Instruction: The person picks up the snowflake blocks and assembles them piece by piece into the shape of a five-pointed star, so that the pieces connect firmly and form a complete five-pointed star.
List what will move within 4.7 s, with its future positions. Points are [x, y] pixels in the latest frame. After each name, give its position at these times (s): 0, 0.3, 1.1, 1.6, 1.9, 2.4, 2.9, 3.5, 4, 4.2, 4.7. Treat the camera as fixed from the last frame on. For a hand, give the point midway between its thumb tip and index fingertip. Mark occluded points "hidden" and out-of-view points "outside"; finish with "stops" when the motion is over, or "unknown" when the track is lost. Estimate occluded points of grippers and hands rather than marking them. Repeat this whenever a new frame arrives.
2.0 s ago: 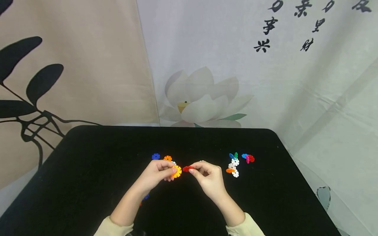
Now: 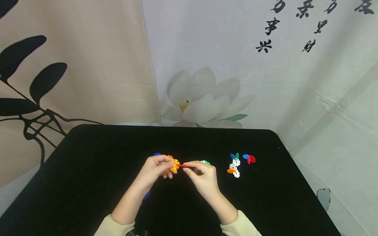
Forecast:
orange snowflake block: [175, 165] [157, 156] [153, 156] [162, 159] [171, 163] [179, 169] [181, 173] [180, 172] [178, 171] [177, 170] [158, 159]
red snowflake block: [184, 166] [164, 158] [160, 160] [169, 164] [178, 169] [186, 175] [188, 179] [187, 179] [183, 179] [181, 178] [162, 166]
white snowflake block: [173, 164] [173, 164] [173, 165] [183, 163] [190, 163] [188, 166] [189, 169] [188, 170] [186, 171] [185, 172] [165, 159]
left hand: [169, 161] [154, 154] [149, 155] [158, 157] [167, 162] [175, 167] [178, 171] [178, 171] [175, 168] [174, 167] [154, 156]
right hand: [181, 167] [174, 162] [172, 164] [182, 162] [189, 163] [188, 168] [187, 171] [187, 172] [185, 172] [185, 172] [185, 163]

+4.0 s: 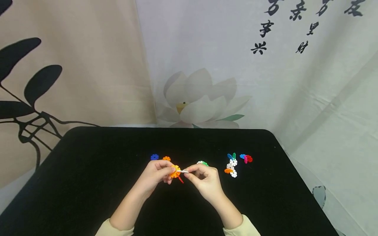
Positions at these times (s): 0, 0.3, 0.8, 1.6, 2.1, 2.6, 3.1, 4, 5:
orange snowflake block: [175, 172] [175, 171] [155, 160] [143, 156] [147, 157] [148, 156] [153, 156] [166, 162] [169, 163]
red snowflake block: [181, 180] [179, 179] [160, 168] [150, 161] [153, 162] [154, 162] [158, 163] [170, 170] [172, 171]
white snowflake block: [184, 172] [183, 172] [163, 160] [151, 154] [154, 155] [156, 155] [161, 156] [174, 164] [176, 165]
orange snowflake block: [167, 159] [167, 159] [167, 159] [167, 159] [167, 159] [169, 156] [177, 156] [184, 166] [187, 167]
left hand: [173, 169] [172, 168] [152, 157] [140, 154] [144, 154] [146, 153] [151, 154] [164, 159] [167, 162]
right hand: [182, 173] [182, 173] [183, 164] [164, 156] [164, 158] [168, 156] [176, 155] [183, 165] [184, 166]

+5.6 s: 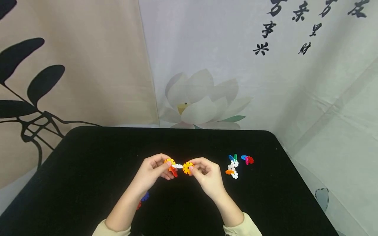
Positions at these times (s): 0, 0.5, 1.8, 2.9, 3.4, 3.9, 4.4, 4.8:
orange snowflake block: [170, 163] [170, 163] [171, 164] [168, 168] [162, 164] stops
orange snowflake block: [188, 168] [188, 168] [188, 169] [186, 169] [180, 163] [180, 164] stops
left hand: [169, 162] [169, 163] [175, 166] [178, 169] [173, 163] [173, 164] stops
right hand: [186, 166] [186, 165] [186, 167] [184, 168] [198, 156] [200, 162] [198, 171] [197, 162]

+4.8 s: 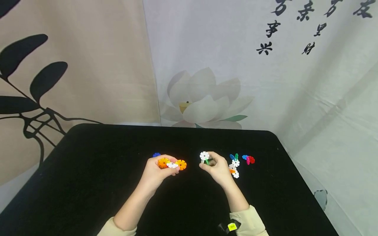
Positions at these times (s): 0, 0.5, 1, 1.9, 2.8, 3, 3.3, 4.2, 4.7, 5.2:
orange snowflake block: [164, 163] [164, 163] [166, 165] [167, 167] [172, 171] [179, 184] [179, 188] [171, 189] stops
red snowflake block: hidden hidden hidden hidden [181, 178] [188, 184] [188, 188] [180, 186] stops
white snowflake block: [172, 165] [172, 165] [175, 168] [176, 170] [182, 178] [184, 180] [183, 185] [174, 182] stops
orange snowflake block: [181, 165] [181, 164] [183, 167] [184, 169] [188, 169] [189, 175] [187, 179] [178, 174] stops
white and green snowflake block cluster: [205, 158] [203, 156] [198, 160] [196, 163] [194, 158] [188, 164] [185, 167] [175, 160] stops
white and orange snowflake block cluster: [234, 171] [234, 171] [234, 171] [234, 171] [234, 171] [234, 171] [234, 171] [232, 171] [231, 169] [222, 156]
left hand: [174, 165] [174, 165] [177, 167] [178, 169] [180, 166] [179, 163] [179, 165] [170, 158] [173, 159] [175, 161]
right hand: [198, 161] [197, 159] [192, 163] [189, 165] [192, 162] [189, 165] [187, 167] [229, 167] [227, 167] [219, 154]

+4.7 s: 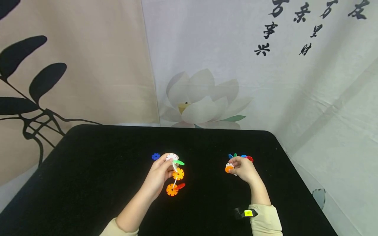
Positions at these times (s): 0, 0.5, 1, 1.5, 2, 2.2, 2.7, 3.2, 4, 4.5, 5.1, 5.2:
orange snowflake block: [172, 190] [171, 188] [172, 185] [173, 183] [172, 183] [166, 179] [148, 174] [129, 170] [127, 171] [144, 176] [168, 183] [169, 183]
red snowflake block: [181, 186] [180, 185] [181, 181] [181, 180] [180, 179] [174, 175] [156, 170] [139, 167] [137, 167] [154, 173] [176, 180] [177, 180]
white snowflake block: [175, 182] [175, 181] [175, 178] [176, 177] [174, 176] [168, 172] [150, 167] [132, 163] [130, 164] [148, 170] [171, 176] [171, 177]
orange snowflake block: [178, 174] [178, 173] [178, 170] [178, 169] [177, 168] [171, 164] [153, 159] [136, 155] [134, 155] [153, 162] [173, 169] [174, 170]
white and green snowflake block cluster: [175, 161] [175, 160] [174, 157] [174, 157] [172, 156] [166, 152] [148, 145] [131, 141] [129, 141] [150, 148] [169, 157] [170, 157]
white and orange snowflake block cluster: [230, 168] [221, 156] [214, 155] [202, 161] [199, 163] [196, 168] [191, 177] stops
pink snowflake block: hidden hidden hidden hidden hidden [163, 167] [163, 167] [163, 167] [165, 164] [175, 157] [183, 162] [183, 162]
left hand: [173, 159] [175, 161] [172, 158] [172, 158] [171, 157] [165, 152] [147, 144] [129, 140] [127, 141] [149, 148] [170, 157] [171, 158]
right hand: [226, 166] [218, 154] [210, 153] [200, 157] [195, 160] [190, 164] [186, 174] [173, 164] [163, 163] [174, 156] [182, 161] [182, 162]

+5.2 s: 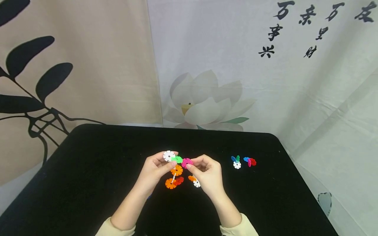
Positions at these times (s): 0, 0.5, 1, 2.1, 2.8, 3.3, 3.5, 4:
white snowflake block: [174, 178] [176, 179] [179, 181] [181, 181] [168, 177] stops
orange snowflake block: [177, 170] [179, 172] [182, 175] [184, 175] [172, 172] [172, 171] [172, 171] [175, 174]
white and green snowflake block cluster: [172, 158] [174, 160] [177, 162] [178, 163] [165, 158] [165, 158] [166, 158] [170, 161]
white and orange snowflake block cluster: [194, 181] [194, 181] [194, 181] [194, 181] [194, 181] [195, 174] [199, 163] [201, 166]
pink snowflake block: [187, 163] [188, 165] [191, 166] [191, 166] [178, 161] [179, 160] [180, 161] [183, 165]
left hand: [174, 158] [176, 160] [179, 163] [179, 165] [169, 160] [169, 159] [170, 160] [173, 164]
right hand: [185, 163] [186, 165] [189, 166] [189, 168] [194, 167] [191, 176] [195, 166] [196, 166]

